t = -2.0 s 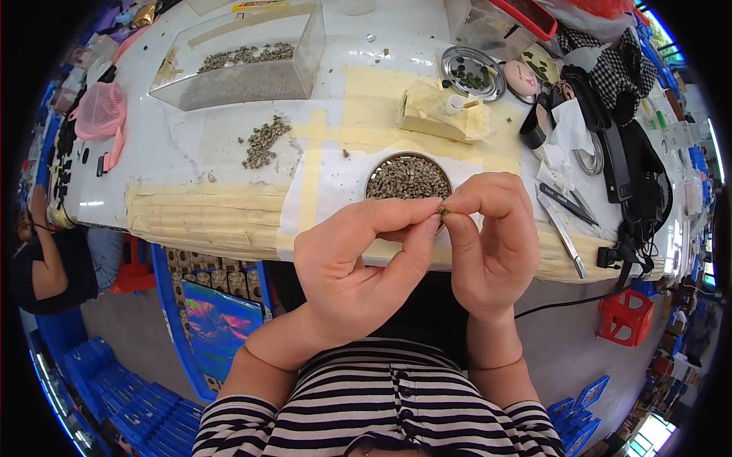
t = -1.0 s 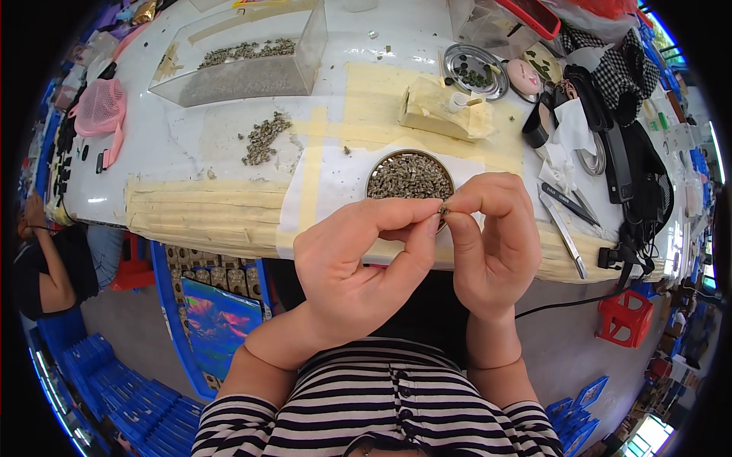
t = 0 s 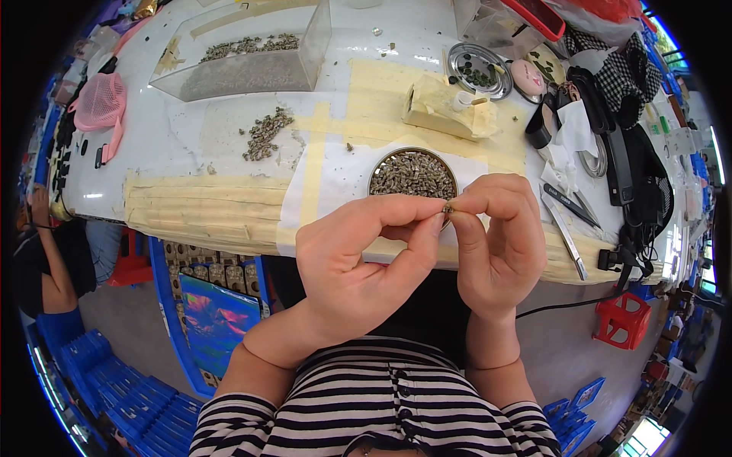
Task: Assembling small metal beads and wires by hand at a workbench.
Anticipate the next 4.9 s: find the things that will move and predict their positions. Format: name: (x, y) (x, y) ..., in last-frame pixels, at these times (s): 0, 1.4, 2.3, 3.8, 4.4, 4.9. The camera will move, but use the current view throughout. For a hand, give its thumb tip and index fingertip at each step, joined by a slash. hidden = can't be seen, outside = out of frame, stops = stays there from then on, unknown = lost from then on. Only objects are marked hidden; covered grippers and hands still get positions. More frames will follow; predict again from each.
small metal bead: (451, 210) (454, 230) (451, 235) (451, 243) (449, 236) (448, 236)
right hand: (444, 209)/(461, 202) (448, 233)/(463, 216) (449, 237)/(458, 222) (446, 248)/(456, 233) (447, 240)/(457, 225) (444, 238)/(454, 223)

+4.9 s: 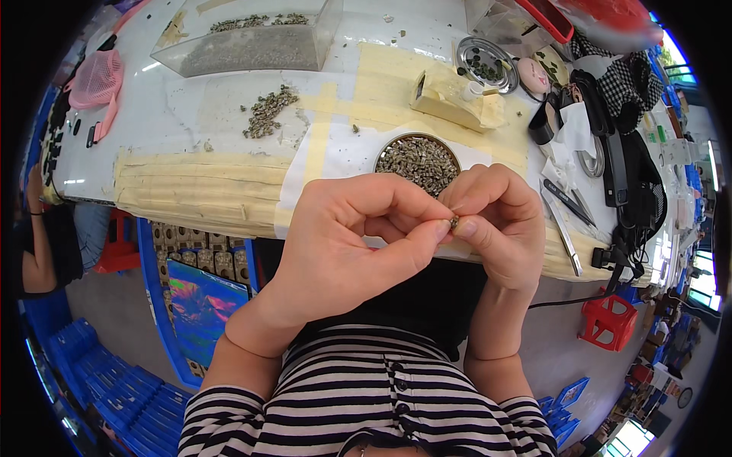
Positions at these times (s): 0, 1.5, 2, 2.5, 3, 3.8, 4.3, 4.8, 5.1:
small metal bead: (453, 223) (415, 211) (365, 171) (347, 149) (343, 155) stops
small metal bead: (455, 223) (417, 214) (367, 173) (348, 150) (346, 156) stops
right hand: (451, 225)/(461, 210) (459, 207)/(452, 192) (466, 212)/(461, 201) (467, 212)/(462, 201) (449, 258)/(452, 242) (545, 454)/outside (585, 416)/outside (584, 393)/(524, 422) (573, 382)/(512, 406)

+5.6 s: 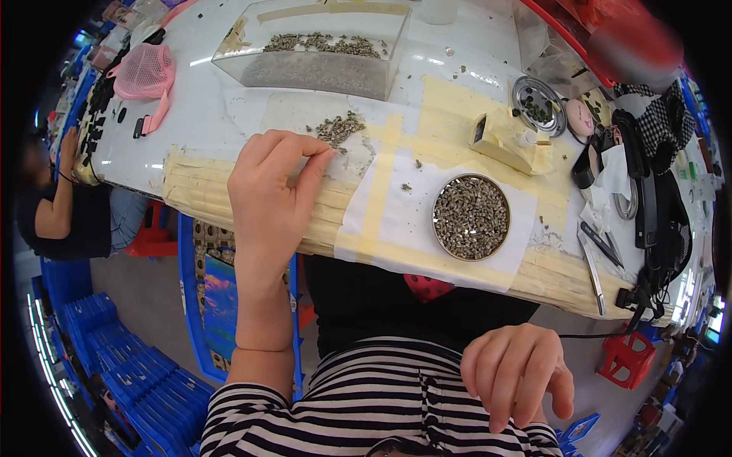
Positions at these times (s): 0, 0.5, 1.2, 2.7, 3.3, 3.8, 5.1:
small metal bead: (342, 151) (353, 158) (448, 235) (490, 241) (488, 232) (490, 231) (494, 226)
left hand: (322, 155)/(318, 149) (350, 170)/(343, 140) (440, 234)/(440, 184) (484, 247)/(491, 233) (480, 242)/(478, 233) (472, 242)/(482, 228) (486, 236)/(493, 214)
right hand: (575, 413)/(519, 422) (479, 367)/(473, 361) (466, 247)/(473, 230) (501, 247)/(517, 236) (496, 234)/(508, 224) (498, 231)/(511, 220) (497, 228)/(516, 216)

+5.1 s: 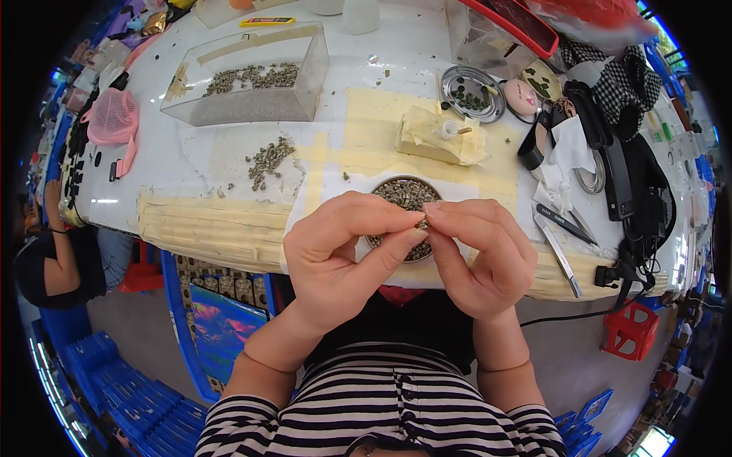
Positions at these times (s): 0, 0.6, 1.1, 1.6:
small metal bead: (423, 225) (420, 231) (414, 238) (417, 265)
left hand: (412, 236)/(412, 214) (405, 235)/(411, 229) (404, 248)/(403, 237) (410, 274)/(407, 272)
right hand: (426, 226)/(437, 212) (426, 233)/(432, 219) (423, 242)/(426, 228) (424, 270)/(428, 253)

